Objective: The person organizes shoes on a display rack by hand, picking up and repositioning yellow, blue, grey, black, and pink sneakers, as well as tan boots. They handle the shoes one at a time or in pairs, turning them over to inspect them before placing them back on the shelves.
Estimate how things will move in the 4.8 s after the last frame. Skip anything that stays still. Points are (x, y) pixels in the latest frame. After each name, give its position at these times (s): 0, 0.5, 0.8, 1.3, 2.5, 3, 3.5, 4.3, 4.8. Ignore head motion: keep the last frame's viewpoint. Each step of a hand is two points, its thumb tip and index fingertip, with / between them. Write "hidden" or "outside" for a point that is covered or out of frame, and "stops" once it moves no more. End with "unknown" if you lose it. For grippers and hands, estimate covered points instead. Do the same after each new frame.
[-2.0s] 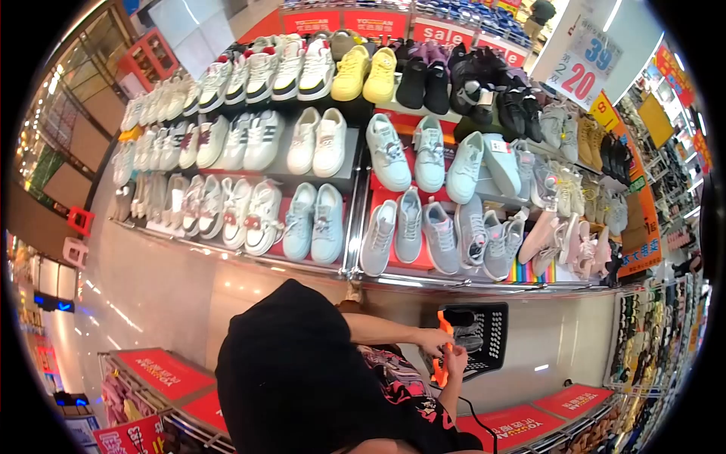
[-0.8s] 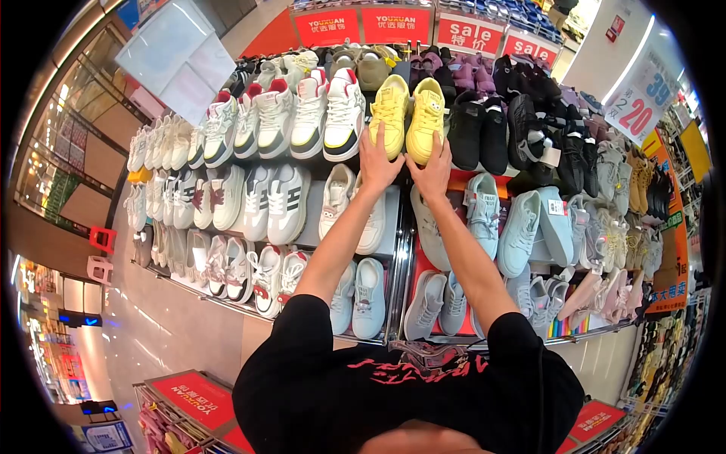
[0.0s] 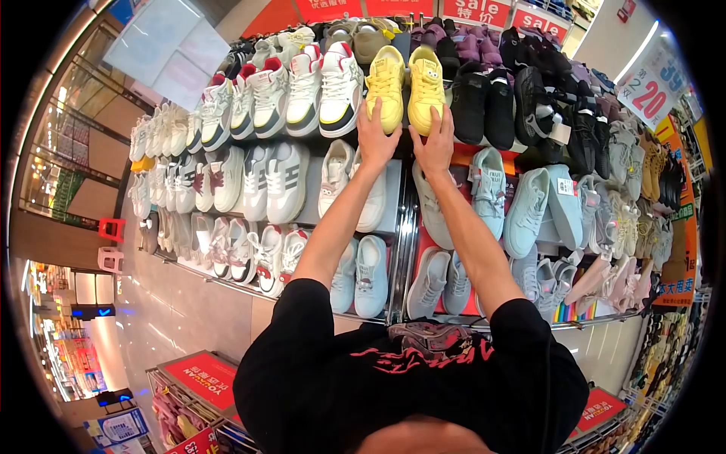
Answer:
light blue sneaker with charm: (432, 212) (432, 212) (432, 212) (432, 212) (432, 212) (441, 196) (458, 191) (447, 184) (443, 182)
light blue sneaker with charm: (488, 192) (488, 192) (488, 192) (488, 192) (488, 192) (487, 193) (485, 190) (476, 189) (473, 186)
left hand: (399, 126)/(378, 98) (402, 124)/(381, 97) (403, 124)/(380, 96) (402, 125)/(379, 95) (481, 144)/(460, 115) (461, 217)/(422, 185) (467, 218)/(451, 182) (459, 198)/(432, 176) (458, 197)/(431, 178)
right hand: (413, 127)/(434, 106) (413, 127)/(433, 107) (413, 127)/(432, 107) (415, 128)/(436, 107) (493, 145)/(517, 136) (473, 206)/(508, 189) (471, 209)/(505, 192) (465, 209)/(495, 188) (464, 205)/(488, 183)

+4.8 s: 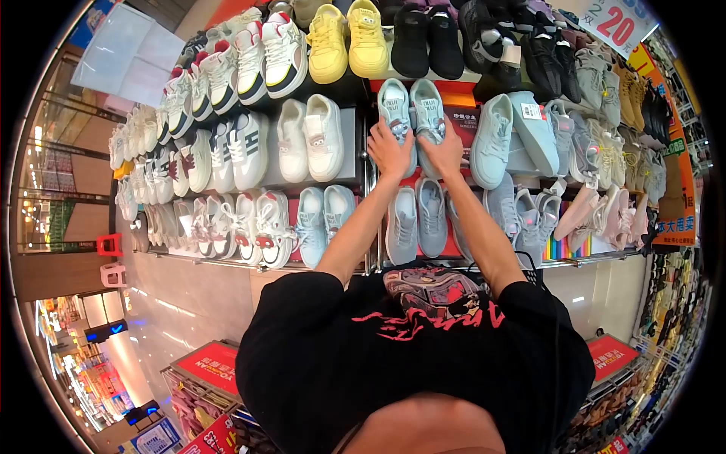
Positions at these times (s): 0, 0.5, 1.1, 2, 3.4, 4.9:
light blue lace-up sneaker: (492, 141) (492, 141) (492, 141) (492, 141) (494, 134) (480, 124)
light blue sneaker with tag: (534, 133) (534, 133) (534, 133) (534, 133) (537, 130) (515, 130)
plain grey sneaker: (402, 226) (402, 226) (403, 220) (402, 207) stops
left hand: (412, 132)/(381, 117) (411, 135)/(383, 118) (418, 236)/(389, 211) (416, 224)/(388, 195) (507, 178)/(487, 138) (497, 163)/(476, 135)
right hand: (420, 139)/(443, 115) (419, 136)/(446, 115) (424, 228)/(442, 208) (419, 226)/(442, 209) (549, 156)/(555, 155) (503, 169)/(528, 146)

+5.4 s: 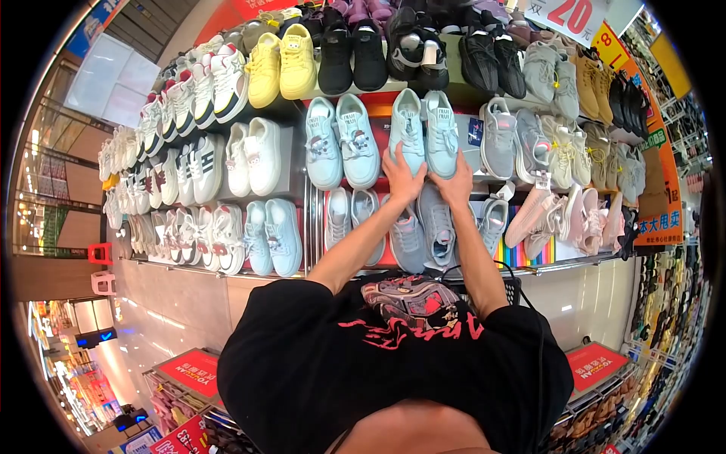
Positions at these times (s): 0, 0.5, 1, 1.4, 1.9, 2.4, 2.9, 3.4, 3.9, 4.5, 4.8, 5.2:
grey sneaker with pink label: (407, 238) (407, 238) (402, 232) (407, 232) (409, 233) (409, 234) (402, 235) (399, 214) (399, 214) (403, 231) stops
grey sneaker with pink trim: (437, 225) (437, 225) (435, 221) (433, 224) (433, 224) (433, 223) (435, 226) (423, 237) (445, 228) (430, 221) stops
left hand: (425, 166)/(398, 142) (423, 168)/(398, 142) (415, 236)/(391, 207) (420, 244)/(401, 214) (420, 248)/(398, 213) (419, 252)/(396, 214) (413, 251)/(384, 217) (404, 234)/(423, 214) (390, 197)/(385, 189) (415, 247)/(400, 212) (417, 239)/(408, 203) (444, 248)/(436, 214)
right hand: (432, 175)/(460, 149) (432, 175)/(460, 149) (434, 229)/(453, 211) (471, 240)/(484, 231) (461, 262)/(483, 245) (439, 240)/(442, 223) (454, 227)/(450, 216) (462, 244)/(468, 213) (438, 257)/(467, 235) (421, 239)/(447, 223) (423, 234)/(449, 222) (504, 247)/(512, 248)

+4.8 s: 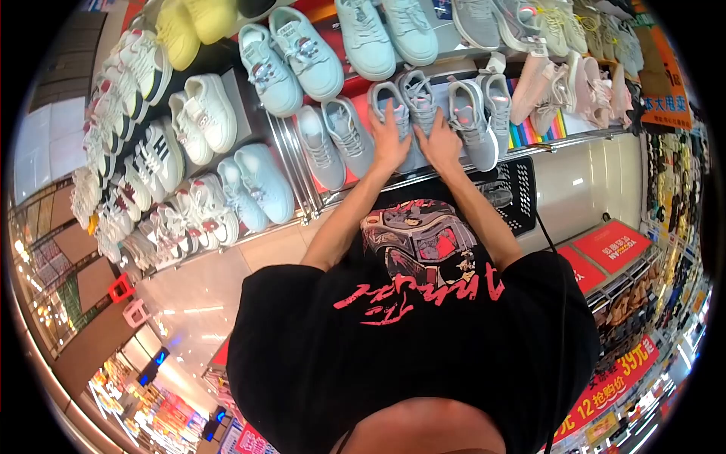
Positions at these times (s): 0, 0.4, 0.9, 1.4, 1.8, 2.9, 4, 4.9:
grey sneaker with white sole: (472, 124) (472, 124) (485, 123) (478, 107) (479, 114) (463, 111) (475, 96) (491, 94)
grey sneaker with white sole: (497, 115) (497, 115) (503, 108) (502, 110) (508, 114) (494, 107) (502, 94) (501, 99)
pale pink knit sneaker: (530, 89) (530, 89) (530, 89) (530, 89) (530, 89) (533, 106) stops
left hand: (411, 135)/(387, 98) (445, 137)/(425, 101) (475, 130)/(464, 111) (473, 112)/(471, 92) (476, 123)/(471, 98) (534, 116)/(515, 84) (487, 112)/(465, 84) (479, 113)/(453, 76)
right hand: (416, 128)/(441, 108) (513, 125)/(522, 125) (490, 126)/(510, 115) (497, 110)/(507, 92) (513, 100)/(523, 88) (556, 118)/(564, 112) (498, 97)/(510, 79) (488, 78)/(500, 66)

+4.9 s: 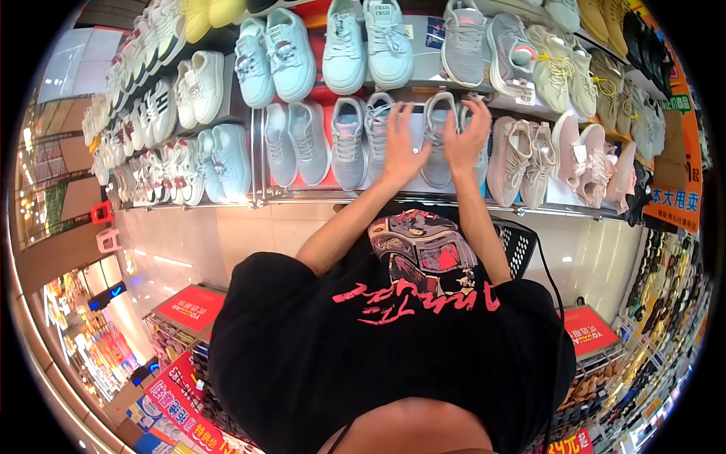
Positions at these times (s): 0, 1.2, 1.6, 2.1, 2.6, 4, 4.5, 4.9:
grey sneaker with pink label: (348, 143) (353, 137) (355, 129) stops
grey sneaker with pink trim: (379, 134) (385, 135) (394, 144) stops
grey running shoe with tag: (512, 56) (512, 56) (512, 56) (512, 56) (512, 56) (536, 71) (499, 107) (515, 60)
left hand: (433, 149)/(410, 104) (368, 142)/(332, 119) (357, 112)/(317, 87) (362, 87)/(323, 64) (361, 88)/(322, 65) (456, 41)/(487, 50) (458, 66)/(486, 71) (468, 61)/(429, 25)
right hand: (450, 114)/(469, 104) (372, 142)/(388, 116) (391, 91)/(414, 69) (374, 80)/(409, 46) (376, 80)/(410, 45) (543, 130)/(567, 118) (525, 144)/(554, 94) (505, 81)/(533, 81)

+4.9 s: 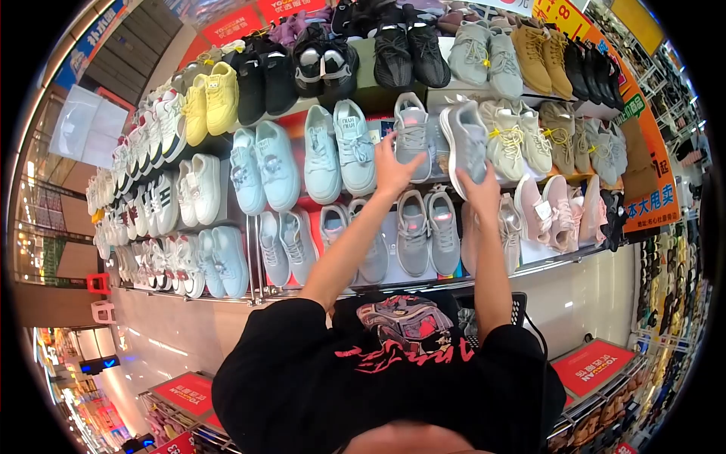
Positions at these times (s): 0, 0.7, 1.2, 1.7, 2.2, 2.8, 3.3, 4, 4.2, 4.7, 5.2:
grey running shoe with tag: (467, 145) (446, 134) stops
pair of black sneakers: (326, 67) (326, 67) (326, 67) (326, 67) (326, 67) (326, 64) (331, 81) (339, 137) (344, 80) (332, 80) (334, 72)
left hand: (425, 159)/(390, 131) (422, 155)/(395, 136) (422, 156)/(394, 136) (422, 156)/(394, 136) (412, 138)/(377, 109) (341, 90)/(328, 65) (329, 114)/(330, 83) (274, 136)/(280, 135) (295, 54)/(293, 55) (300, 58)/(305, 47) (333, 96)/(303, 66)
right hand: (459, 170)/(486, 160) (444, 161)/(463, 140) (441, 154)/(465, 139) (442, 149)/(464, 136) (452, 146)/(466, 136) (447, 151)/(465, 137) (449, 151)/(465, 139) (401, 133)/(368, 131) (379, 81)/(352, 80) (360, 91)/(370, 99) (336, 88)/(361, 59)

